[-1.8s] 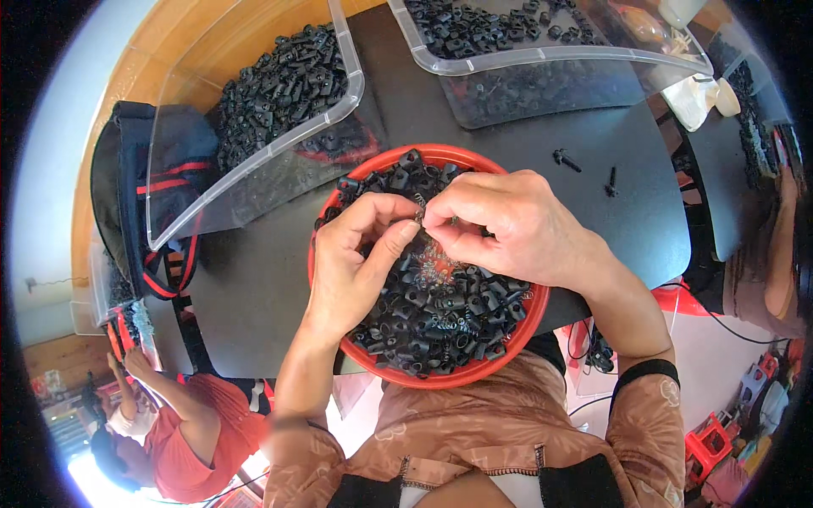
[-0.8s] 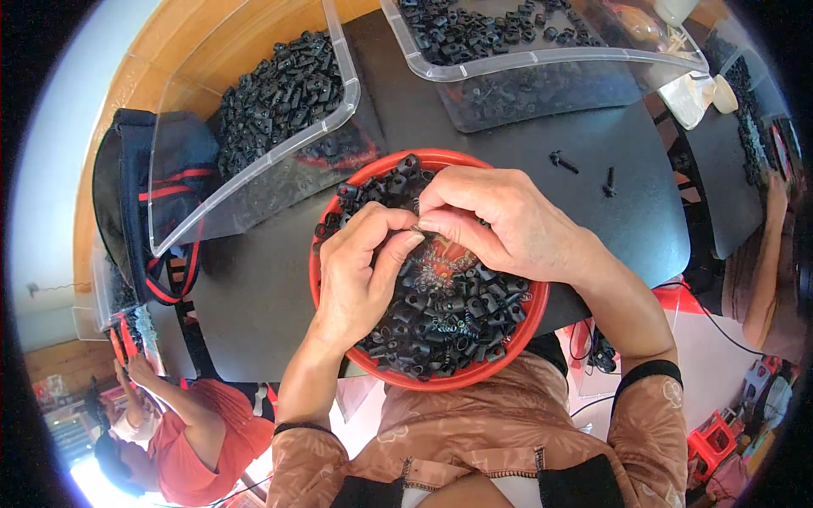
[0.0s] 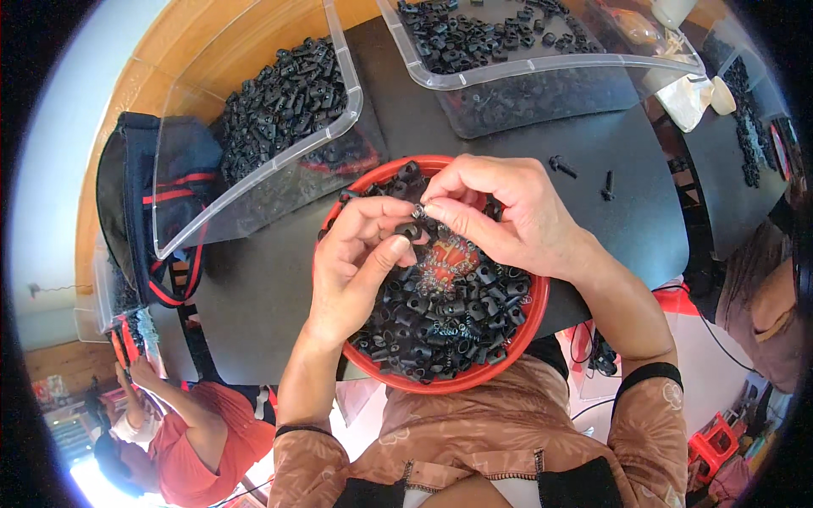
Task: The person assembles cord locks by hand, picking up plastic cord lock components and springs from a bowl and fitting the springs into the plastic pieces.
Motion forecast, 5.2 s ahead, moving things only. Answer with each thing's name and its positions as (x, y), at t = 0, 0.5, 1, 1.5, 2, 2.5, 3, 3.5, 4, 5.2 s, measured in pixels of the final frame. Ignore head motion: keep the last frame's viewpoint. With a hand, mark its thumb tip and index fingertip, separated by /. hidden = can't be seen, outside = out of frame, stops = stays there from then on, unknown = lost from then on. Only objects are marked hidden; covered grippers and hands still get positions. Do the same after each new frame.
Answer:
black plastic cord lock housing: (408, 231) (400, 229) (401, 229) (402, 228) hidden hidden hidden hidden hidden (418, 263)
small metal spring: (418, 212) (413, 243) (409, 251) (408, 251) (406, 248) hidden hidden hidden hidden hidden
left hand: (407, 240)/(403, 208) (396, 231)/(405, 210) (409, 232)/(415, 205) (407, 232)/(415, 206) (412, 234)/(422, 213) (415, 238)/(423, 219) (405, 227)/(413, 212) (433, 269)/(445, 251) (447, 281)/(454, 264) (419, 271)/(419, 261)
right hand: (439, 207)/(444, 201) (431, 240)/(432, 236) (429, 247)/(431, 241) (427, 248)/(427, 244) (424, 251)/(432, 246) (422, 261)/(440, 249) (430, 245)/(446, 238) (441, 205)/(450, 205) (466, 212)/(467, 206) (450, 289)/(458, 274)

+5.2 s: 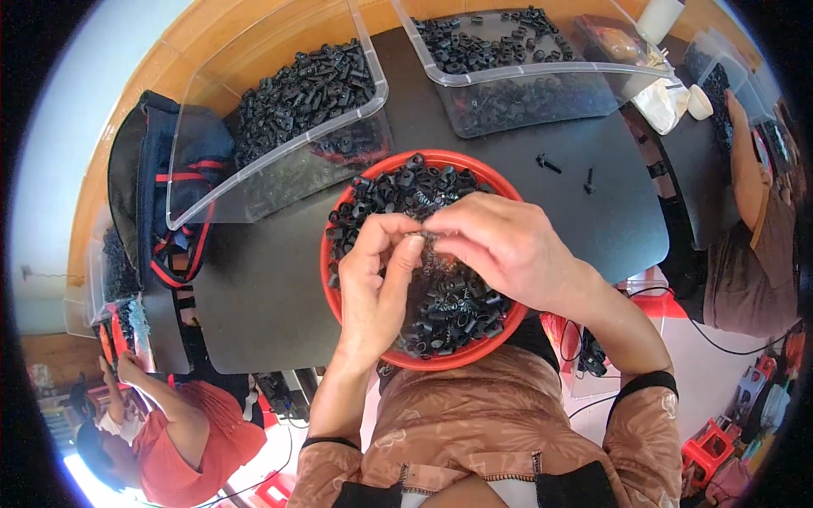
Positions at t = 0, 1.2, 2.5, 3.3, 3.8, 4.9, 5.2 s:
black plastic cord lock housing: (417, 235) (417, 264) (422, 305) (421, 301) hidden (409, 273) (421, 284)
black plastic cord lock plunger: hidden hidden hidden (430, 220) hidden (425, 269) (432, 281)
left hand: (417, 242)/(417, 234) (413, 270)/(409, 256) (417, 309)/(415, 295) (413, 300)/(416, 290) (400, 280)/(418, 270) (410, 279)/(403, 265) (420, 291)/(414, 279)
right hand: (446, 252)/(453, 238) (440, 272)/(440, 256) (450, 203)/(451, 199) (439, 233)/(436, 223) (429, 300)/(405, 266) (441, 274)/(430, 218) (442, 282)/(433, 231)

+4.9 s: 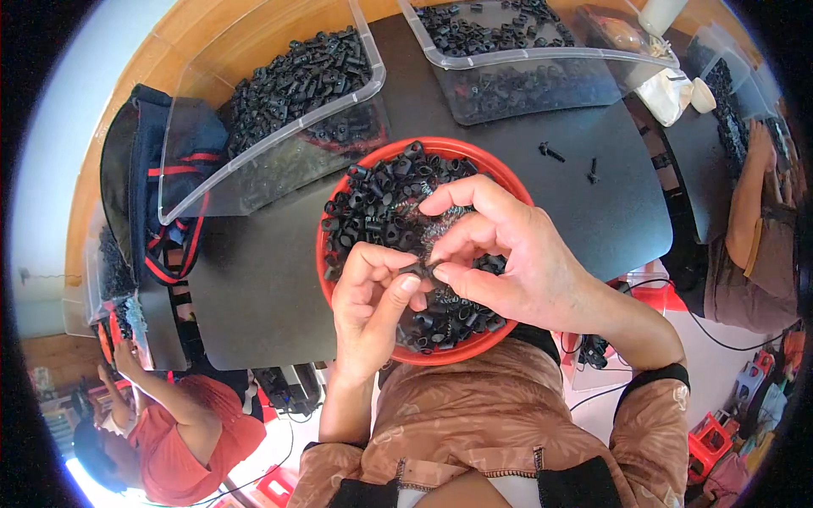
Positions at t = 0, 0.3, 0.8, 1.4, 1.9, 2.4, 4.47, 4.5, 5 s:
black plastic cord lock housing: (413, 271) (425, 281) (450, 316) (478, 366) hidden hidden hidden hidden hidden
black plastic cord lock plunger: (431, 268) (437, 280) (456, 314) (483, 364) hidden hidden hidden hidden hidden
left hand: (414, 277)/(406, 262) (424, 288)/(418, 276) (439, 321)/(440, 315) (465, 367)/(468, 352) (183, 135)/(156, 103) (412, 161)/(406, 154) (381, 239)/(383, 221) (382, 238)/(385, 221) (405, 237)/(404, 216)
right hand: (447, 273)/(436, 215) (448, 281)/(438, 227) (464, 329)/(463, 323) (488, 370)/(488, 361) (496, 332)/(499, 325) (525, 321)/(525, 317) (441, 196)/(444, 188) (439, 196)/(441, 188) (440, 213)/(425, 204)

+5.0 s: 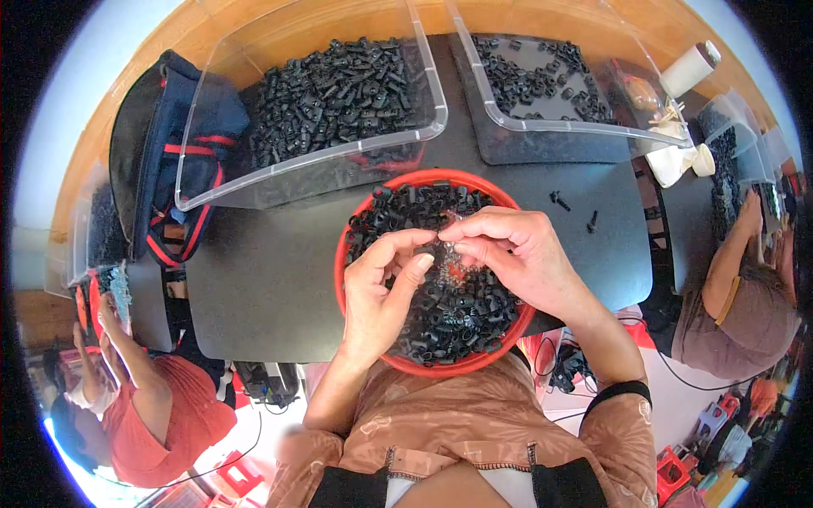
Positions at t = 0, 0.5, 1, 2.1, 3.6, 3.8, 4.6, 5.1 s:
black plastic cord lock housing: (424, 250) (428, 255) hidden hidden hidden hidden (458, 283) (426, 271)
small metal spring: (447, 244) (452, 257) (443, 259) (453, 271) (473, 262) (474, 260) hidden hidden
left hand: (425, 261)/(427, 242) (436, 256)/(437, 245) (430, 257)/(427, 251) (434, 266)/(437, 263) (460, 257)/(471, 270) (460, 262)/(472, 261) (463, 290)/(456, 274) (425, 272)/(424, 261)
right hand: (462, 246)/(450, 235) (457, 270)/(448, 235) (456, 275)/(455, 256) (462, 272)/(465, 274) (487, 270)/(490, 254) (490, 273)/(495, 258) (482, 308)/(485, 282) (489, 213)/(486, 200)

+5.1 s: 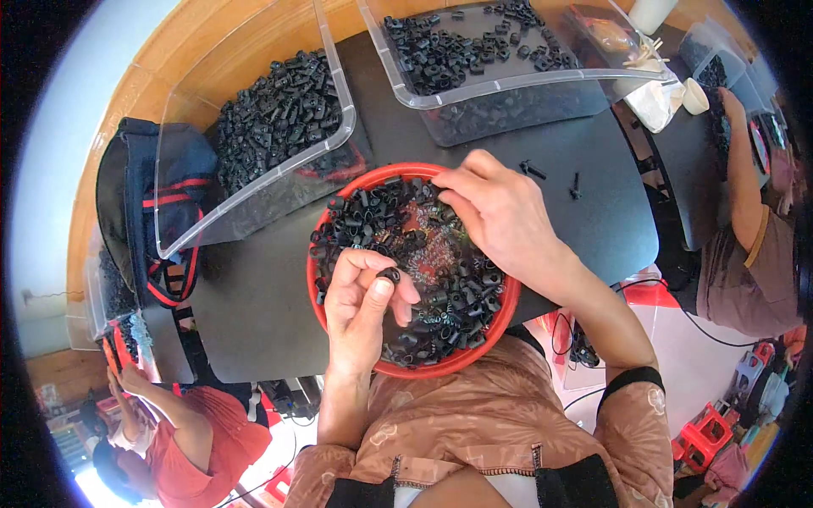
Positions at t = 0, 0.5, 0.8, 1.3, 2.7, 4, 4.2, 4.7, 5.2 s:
black plastic cord lock housing: (389, 276) (393, 282) (385, 273) (404, 280) (421, 281) hidden hidden hidden hidden
black plastic cord lock plunger: hidden (428, 207) (411, 251) (419, 273) (426, 278) hidden hidden hidden hidden
left hand: (387, 277)/(386, 266) (390, 286)/(392, 271) (384, 273)/(382, 248) (405, 283)/(401, 269) (414, 287)/(408, 279) (101, 466)/(108, 451) (350, 388)/(367, 382) (415, 476)/(417, 485) (373, 362)/(367, 382)
right hand: (452, 200)/(446, 187) (432, 218)/(436, 208) (428, 249)/(410, 238) (434, 277)/(412, 242) (434, 289)/(435, 292) (518, 176)/(518, 183) (504, 188)/(506, 193) (493, 194)/(497, 196) (442, 195)/(452, 186)

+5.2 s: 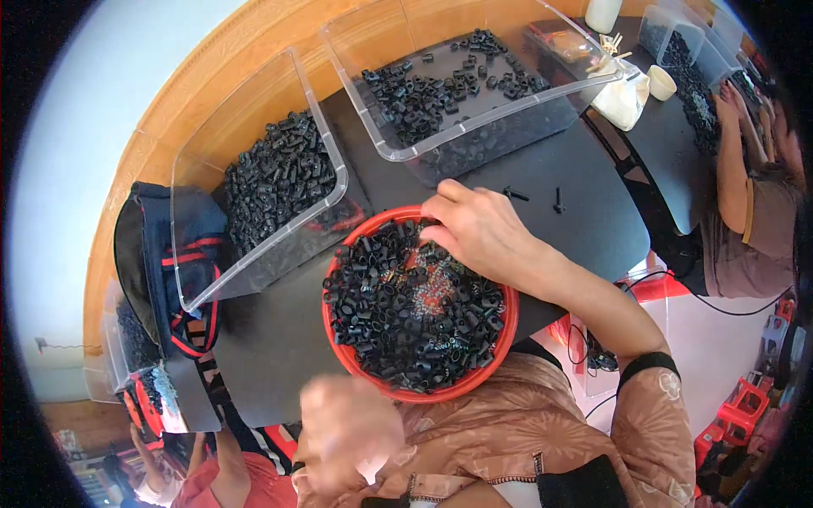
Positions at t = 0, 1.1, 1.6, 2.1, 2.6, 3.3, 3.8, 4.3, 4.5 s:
black plastic cord lock housing: hidden (365, 267) (371, 269) (387, 276) hidden hidden (395, 283) stops
small metal spring: hidden hidden hidden (389, 270) (387, 276) (397, 277) (413, 253) (419, 266) (413, 273)
left hand: (387, 384)/(385, 403) (368, 269)/(371, 254) (369, 269)/(373, 261) (390, 279)/(393, 276) (388, 282)/(385, 274) (394, 284)/(397, 285) (396, 285)/(402, 277) (406, 292)/(399, 275) (399, 293)/(392, 270)
right hand: (436, 230)/(443, 221) (432, 248)/(432, 243) (429, 254)/(432, 251) (400, 270)/(386, 248) (399, 275)/(401, 264) (410, 280)/(409, 271) (427, 258)/(424, 246) (427, 271)/(426, 265) (425, 276)/(425, 271)

